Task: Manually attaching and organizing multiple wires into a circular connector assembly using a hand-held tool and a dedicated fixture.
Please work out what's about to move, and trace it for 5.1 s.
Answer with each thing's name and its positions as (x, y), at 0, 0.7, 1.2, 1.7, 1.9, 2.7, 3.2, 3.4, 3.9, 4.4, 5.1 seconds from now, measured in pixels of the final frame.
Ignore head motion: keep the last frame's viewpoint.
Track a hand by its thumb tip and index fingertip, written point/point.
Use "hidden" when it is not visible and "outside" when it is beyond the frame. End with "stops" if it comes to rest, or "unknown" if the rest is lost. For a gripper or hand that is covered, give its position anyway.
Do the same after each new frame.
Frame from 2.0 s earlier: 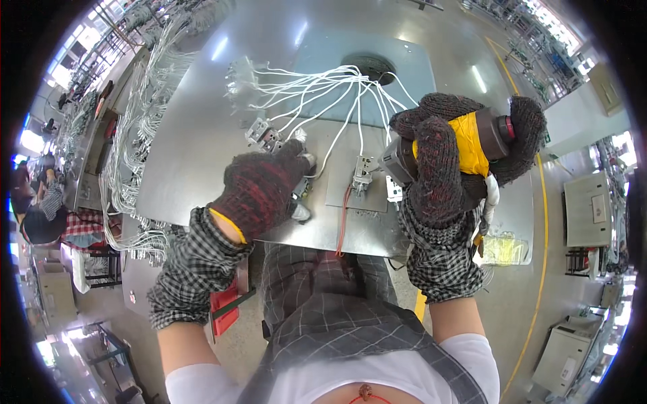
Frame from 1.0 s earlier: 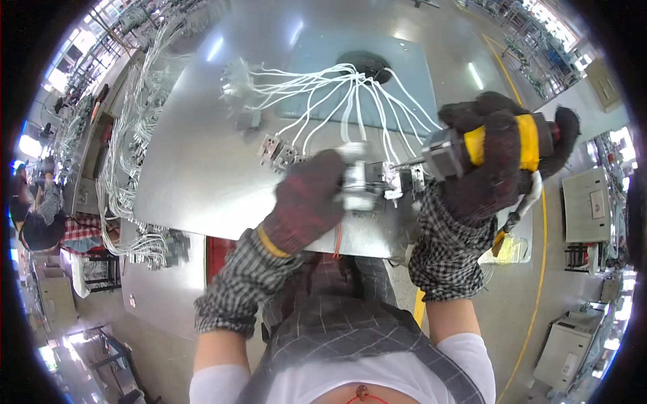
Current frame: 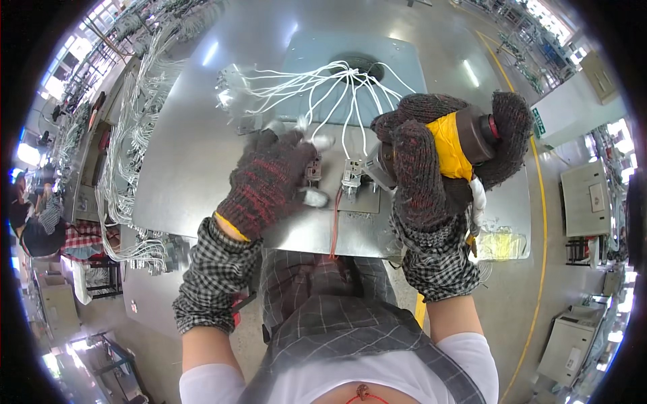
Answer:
yellow-taped electric screwdriver: (441, 147) (473, 136) (467, 137) (443, 144) (439, 149) (473, 137) (501, 138) (500, 136) (468, 139) (444, 147) (469, 137)
bundle of white wires with metal thermostat ends: (337, 104) (339, 102) (341, 107) (342, 102) (340, 103) (348, 102) (353, 107) (354, 107) (352, 107) (347, 108) (352, 106)
left hand: (323, 191)/(326, 136) (356, 190)/(358, 139) (356, 190)/(359, 152) (341, 201)/(348, 145) (329, 202)/(343, 158) (350, 186)/(351, 140) (387, 211)/(392, 157) (407, 206)/(401, 153) (366, 200)/(367, 155) (337, 200)/(340, 146) (368, 198)/(361, 152)
right hand: (393, 132)/(490, 91) (496, 115)/(535, 95) (470, 119)/(530, 97) (403, 129)/(488, 96) (395, 134)/(486, 94) (466, 115)/(528, 97) (509, 113)/(567, 119) (509, 111)/(563, 118) (461, 117)/(527, 97) (399, 141)/(486, 94) (474, 121)/(537, 101)

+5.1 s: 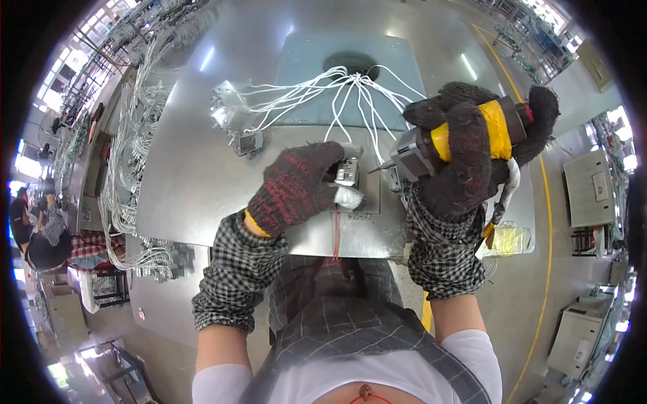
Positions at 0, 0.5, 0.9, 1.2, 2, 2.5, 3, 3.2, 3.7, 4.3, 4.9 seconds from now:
yellow-taped electric screwdriver: (465, 135) (440, 147) (442, 136) (478, 139) (438, 147) (493, 144) (445, 140) (436, 141) (437, 155) (439, 140) (437, 143)
bundle of white wires with metal thermostat ends: (347, 108) (350, 108) (348, 107) (353, 109) (347, 107) (361, 111) (355, 111) (351, 108) (350, 106) (355, 112) (361, 109)
left hand: (367, 201)/(358, 154) (341, 203)/(335, 144) (325, 204)/(331, 165) (355, 203)/(354, 153) (243, 134)/(236, 105) (390, 203)/(381, 153) (370, 201)/(357, 156) (340, 174)/(342, 129) (244, 63)/(240, 45) (338, 207)/(333, 153) (360, 199)/(358, 159)
right hand: (470, 118)/(535, 93) (389, 134)/(471, 90) (420, 121)/(482, 73) (493, 122)/(552, 104) (418, 135)/(461, 91) (506, 125)/(560, 105) (423, 126)/(500, 83) (395, 130)/(488, 82) (398, 141)/(445, 99) (416, 128)/(498, 80) (409, 128)/(499, 83)

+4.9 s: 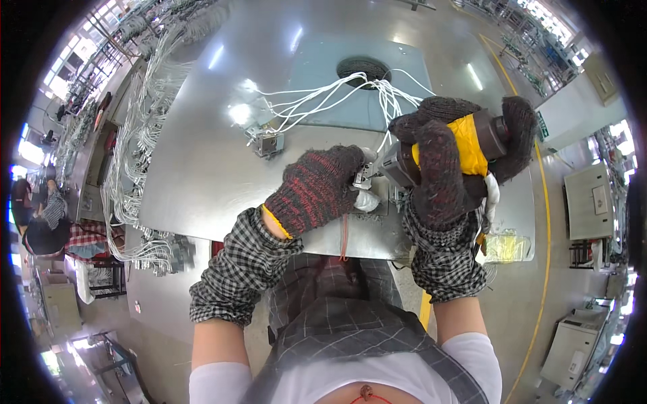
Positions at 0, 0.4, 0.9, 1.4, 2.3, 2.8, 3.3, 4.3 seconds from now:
yellow-taped electric screwdriver: (452, 146) (449, 150) (448, 154) (449, 152) (457, 141) (465, 143) (453, 150) (467, 141)
left hand: (369, 198)/(369, 159) (264, 111)/(261, 81) (315, 171)/(300, 136) (319, 152)/(308, 121) (368, 194)/(359, 155) (371, 193)/(364, 160) (322, 180)/(318, 138) (368, 197)/(367, 157)
right hand: (427, 130)/(511, 93) (407, 139)/(491, 96) (406, 141)/(489, 101) (406, 136)/(476, 101) (437, 124)/(507, 93) (451, 122)/(524, 98) (403, 142)/(500, 103) (475, 119)/(516, 94)

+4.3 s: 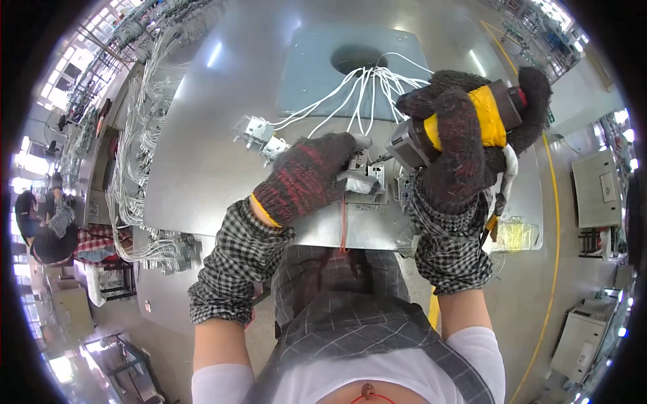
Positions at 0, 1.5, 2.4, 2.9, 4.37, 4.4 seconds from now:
yellow-taped electric screwdriver: (463, 123) (483, 121) (467, 126) (441, 130) (479, 120) (480, 120)
bundle of white wires with metal thermostat ends: (373, 104) (380, 104) (384, 104) (385, 96) (396, 98) (399, 98)
left hand: (367, 187)/(364, 146) (354, 170)/(344, 130) (372, 195)/(373, 145) (330, 177)/(328, 126) (373, 193)/(371, 141) (379, 194)/(379, 143)
right hand: (469, 99)/(513, 73) (485, 100)/(544, 77) (452, 90)/(524, 66) (400, 114)/(463, 77) (485, 98)/(534, 77) (484, 96)/(532, 76)

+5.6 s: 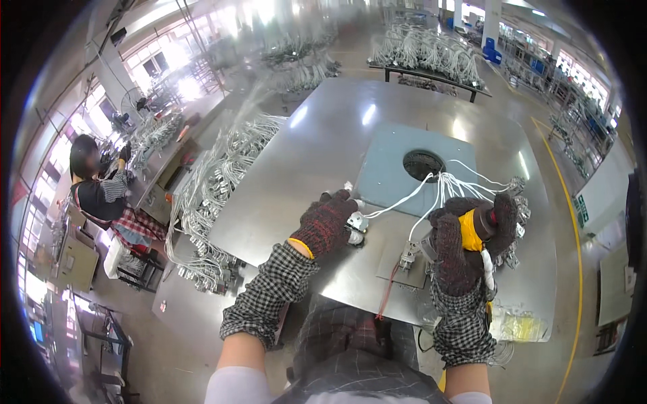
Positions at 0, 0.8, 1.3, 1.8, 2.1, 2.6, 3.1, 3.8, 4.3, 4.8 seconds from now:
yellow-taped electric screwdriver: (468, 230) (469, 231) (499, 224) (484, 219) (474, 231) (469, 231) (467, 237) (493, 231) (479, 222) (470, 236)
bundle of white wires with metal thermostat ends: (449, 199) (452, 197) (452, 206) (451, 199) (456, 197) (458, 195) (457, 197) (460, 206) (464, 189) (462, 196)
left hand: (354, 236)/(359, 202) (391, 268)/(393, 227) (404, 266)/(405, 227) (408, 273)/(405, 237) (406, 272)/(407, 238) (397, 270)/(404, 226) (376, 201)/(389, 208) (402, 268)/(408, 229) (411, 270)/(410, 235) (404, 287)/(413, 226)
right hand: (448, 217)/(480, 193) (451, 219)/(499, 189) (503, 207)/(541, 188) (480, 204)/(523, 179) (450, 217)/(506, 191) (450, 222)/(491, 194) (455, 218)/(465, 198) (499, 219)/(541, 198) (463, 211)/(507, 180) (450, 227)/(480, 201)

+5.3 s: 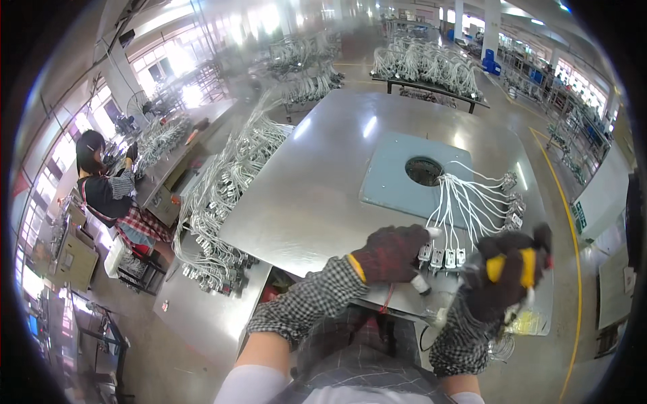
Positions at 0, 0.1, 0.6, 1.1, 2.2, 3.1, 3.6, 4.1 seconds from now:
yellow-taped electric screwdriver: (510, 268) (528, 295) (536, 352) (505, 351) (498, 345) stops
bundle of white wires with metal thermostat ends: (468, 210) (470, 214) (478, 216) (472, 214) (481, 215) (516, 213) (327, 204) (197, 310)
left hand: (422, 280)/(431, 234) (422, 281)/(430, 245) (435, 283)/(445, 241) (441, 173)/(443, 181) (472, 162)/(476, 172) (539, 166)/(529, 165) (283, 105)/(308, 108) (176, 282)/(181, 279)
right hand: (514, 255)/(534, 228) (545, 287)/(559, 261) (551, 355)/(557, 345) (517, 353)/(523, 341) (532, 218)/(530, 197) (566, 192)/(571, 179) (621, 254)/(617, 231) (587, 205)/(567, 182)

